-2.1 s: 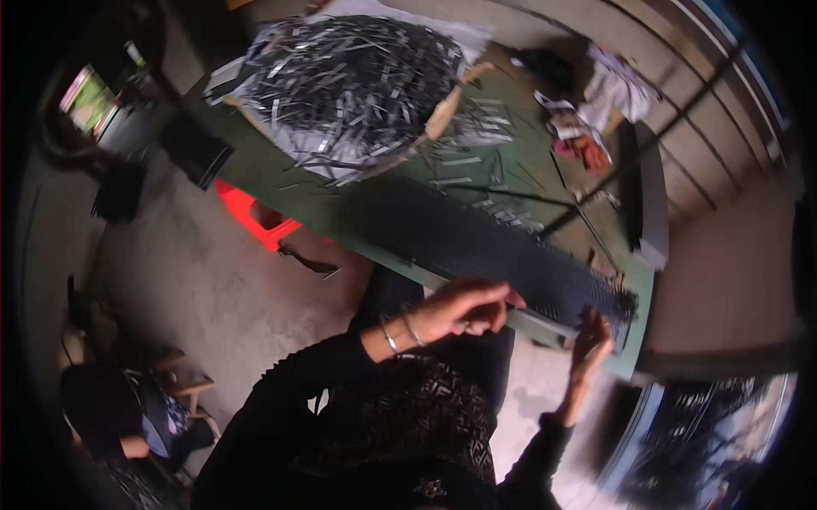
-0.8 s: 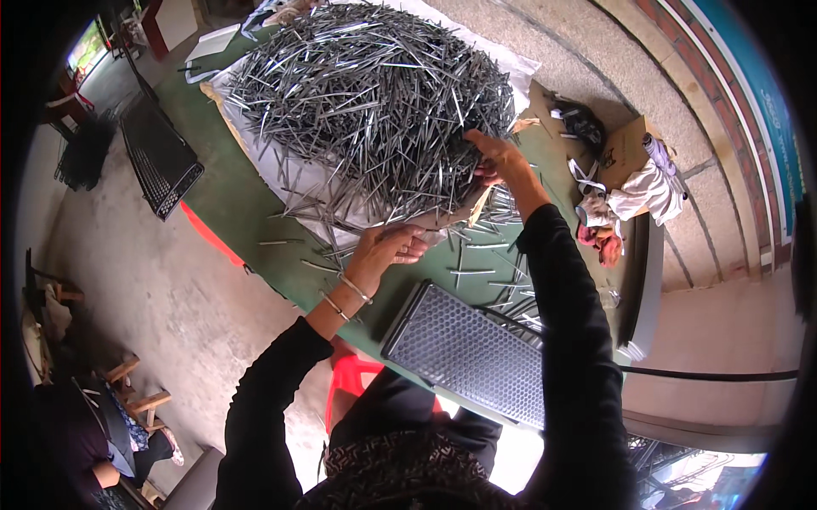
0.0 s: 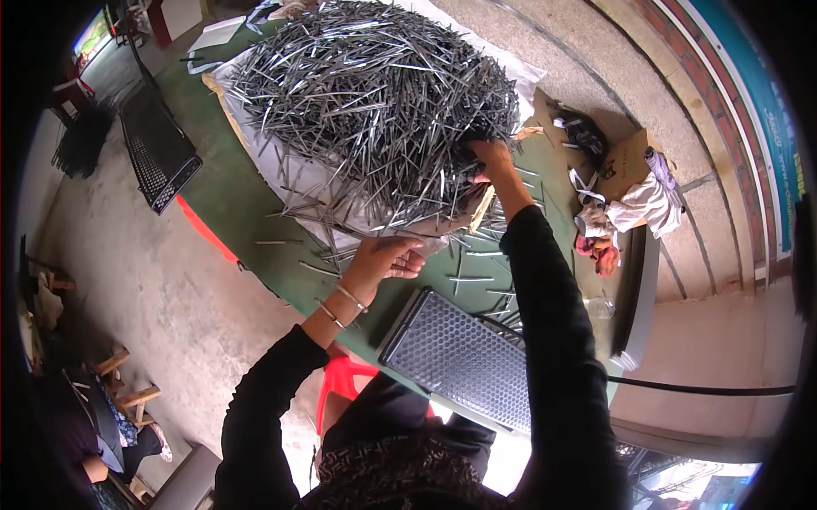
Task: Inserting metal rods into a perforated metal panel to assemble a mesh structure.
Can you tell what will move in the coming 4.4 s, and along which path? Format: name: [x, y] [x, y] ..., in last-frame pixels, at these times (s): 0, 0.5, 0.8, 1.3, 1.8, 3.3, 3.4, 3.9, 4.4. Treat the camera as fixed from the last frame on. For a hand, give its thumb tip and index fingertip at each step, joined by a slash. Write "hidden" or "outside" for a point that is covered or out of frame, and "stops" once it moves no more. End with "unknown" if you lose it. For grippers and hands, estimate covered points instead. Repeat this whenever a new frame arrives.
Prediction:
bundle of thin metal rods: hidden hidden hidden [472, 179] [474, 173] [362, 183] [351, 192] [338, 211] [340, 245]
left hand: [406, 241]/[420, 246] [419, 229]/[432, 233] [440, 180]/[445, 189] [487, 160]/[472, 187] [488, 168]/[489, 181] [367, 169]/[368, 179] [351, 175]/[348, 184] [336, 165]/[335, 176] [337, 214]/[346, 219]
right hand: [464, 143]/[474, 146] [479, 147]/[482, 148] [471, 143]/[472, 151] [477, 164]/[477, 162] [462, 195]/[479, 190] [386, 221]/[400, 223] [344, 254]/[364, 245] [342, 265]/[358, 241] [375, 230]/[387, 230]

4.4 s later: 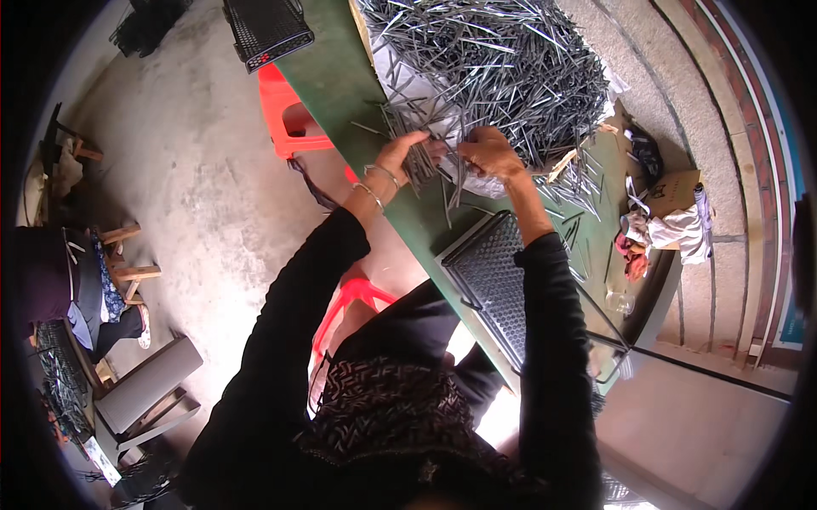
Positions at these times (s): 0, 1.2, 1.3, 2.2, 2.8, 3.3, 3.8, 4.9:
bundle of thin metal rods: [416, 156] [424, 168] [441, 170] [464, 171] [434, 144] [454, 188] [459, 177] [474, 176]
left hand: [423, 127]/[429, 134] [438, 149]/[445, 154] [448, 151]/[454, 155] [475, 180]/[470, 159] [452, 127]/[449, 133] [469, 166]/[475, 169] [466, 190]/[460, 170] [482, 197]/[475, 180]
right hand: [457, 151]/[465, 156] [451, 167]/[458, 178] [452, 159]/[455, 173] [473, 149]/[479, 141] [446, 200]/[460, 171] [497, 184]/[497, 175] [503, 163]/[482, 146] [525, 150]/[524, 157]

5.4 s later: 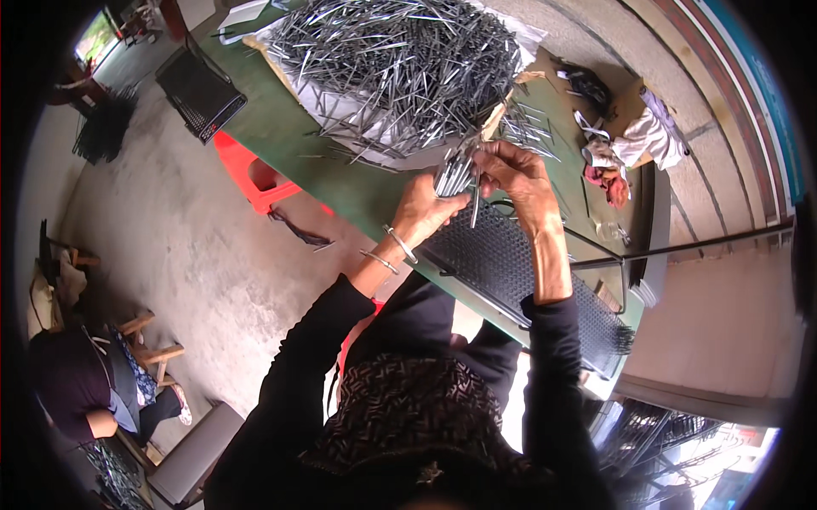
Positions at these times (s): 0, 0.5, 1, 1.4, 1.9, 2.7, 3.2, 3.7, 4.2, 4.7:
bundle of thin metal rods: [456, 173] [501, 267] [547, 321] [561, 355] [569, 346] [570, 353] [567, 355] stops
thin metal rod: hidden hidden hidden hidden hidden hidden [583, 371] [617, 371] [625, 345] hidden
left hand: [467, 197]/[463, 189] [523, 265]/[528, 271] [564, 331]/[568, 330] [570, 370]/[568, 371] [580, 358]/[575, 361] [580, 367]/[573, 366] stops
right hand: [480, 155]/[473, 156] [584, 258]/[585, 251] [590, 349]/[582, 339] [600, 322]/[592, 322] [611, 350]/[602, 346] [596, 359]/[589, 362] [598, 368]/[589, 368] [633, 380]/[629, 377] [638, 344]/[638, 341] [636, 342]/[635, 339]

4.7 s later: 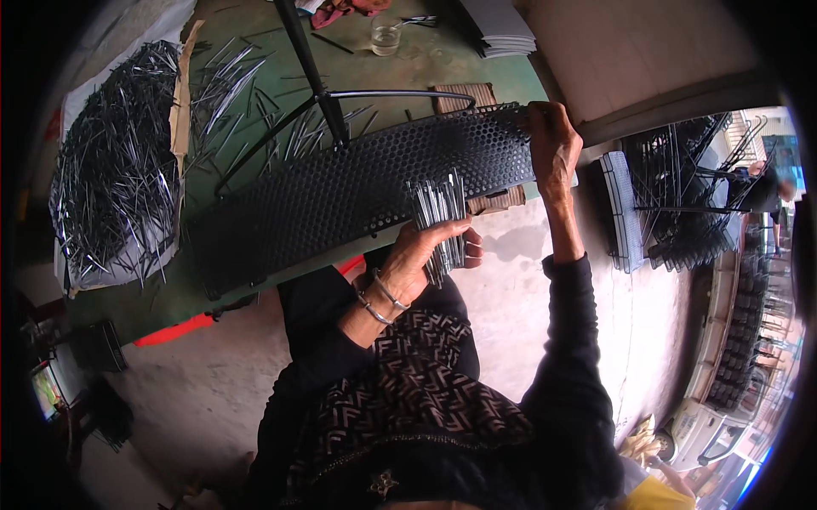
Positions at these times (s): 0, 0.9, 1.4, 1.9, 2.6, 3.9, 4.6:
bundle of thin metal rods: [440, 223] [437, 216] [438, 207] [439, 214] [445, 210] [453, 218] [459, 219]
left hand: [463, 222]/[472, 225] [461, 211]/[472, 218] [456, 205]/[467, 208] [466, 208]/[473, 206] [469, 209]/[474, 210] [476, 215]/[483, 219] [488, 213]/[492, 214]
right hand: [536, 110]/[535, 106] [510, 105]/[508, 97] [513, 106]/[520, 98] [473, 179]/[472, 182] [480, 184]/[483, 188] [493, 155]/[484, 147] [495, 187]/[490, 187]

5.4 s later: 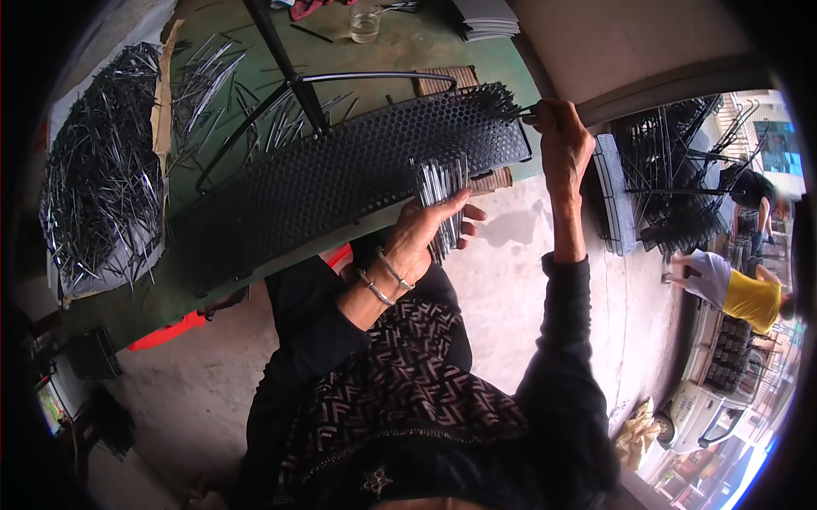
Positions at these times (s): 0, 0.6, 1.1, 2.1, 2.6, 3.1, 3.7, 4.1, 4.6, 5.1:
thin metal rod: hidden hidden hidden hidden hidden [469, 210] [537, 141] [532, 130] [517, 132] hidden
right hand: [547, 109]/[544, 105] [527, 104]/[524, 99] [486, 152]/[479, 139] [543, 121]/[539, 119] [527, 116]/[531, 112] [475, 176]/[471, 170] [568, 138]/[562, 136] [560, 130]/[554, 122] [535, 134]/[530, 127] [481, 182]/[477, 181]

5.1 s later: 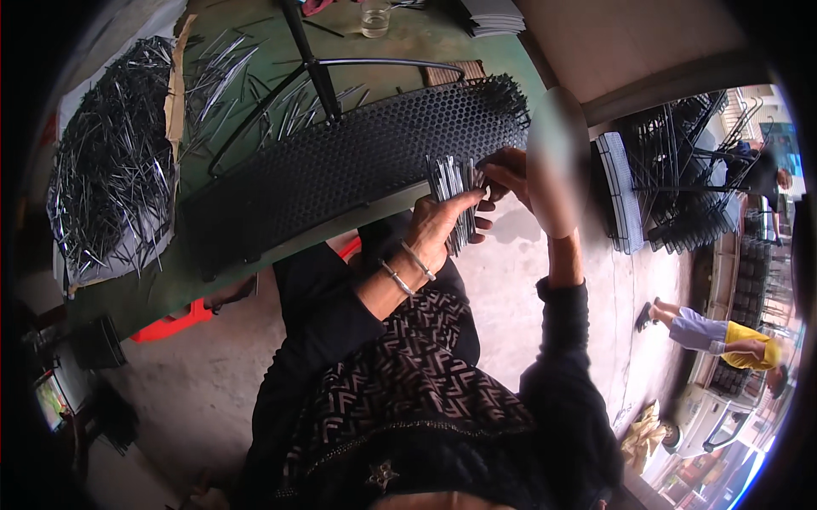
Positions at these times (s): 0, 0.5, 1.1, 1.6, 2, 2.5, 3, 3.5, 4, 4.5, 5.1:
thin metal rod: hidden [481, 190] [476, 175] [491, 150] [509, 92] [504, 91] hidden hidden hidden hidden hidden
thin metal rod: hidden hidden hidden hidden hidden hidden hidden hidden hidden [477, 178] [521, 105]
left hand: [479, 191]/[486, 193] [473, 178]/[480, 178] [476, 182]/[481, 181] [466, 175]/[472, 175] [469, 182]/[482, 181] [474, 189]/[484, 189] [471, 187]/[481, 190] [467, 173]/[480, 179] [473, 181]/[481, 180] stops
right hand: [489, 169]/[485, 168] [501, 146]/[494, 144] [484, 161]/[479, 161] [525, 125]/[515, 121] [527, 74]/[524, 67] [520, 71]/[518, 66] [498, 74]/[499, 70] [501, 81]/[502, 73] [476, 159]/[472, 161] [485, 154]/[479, 153] [539, 93]/[539, 88]

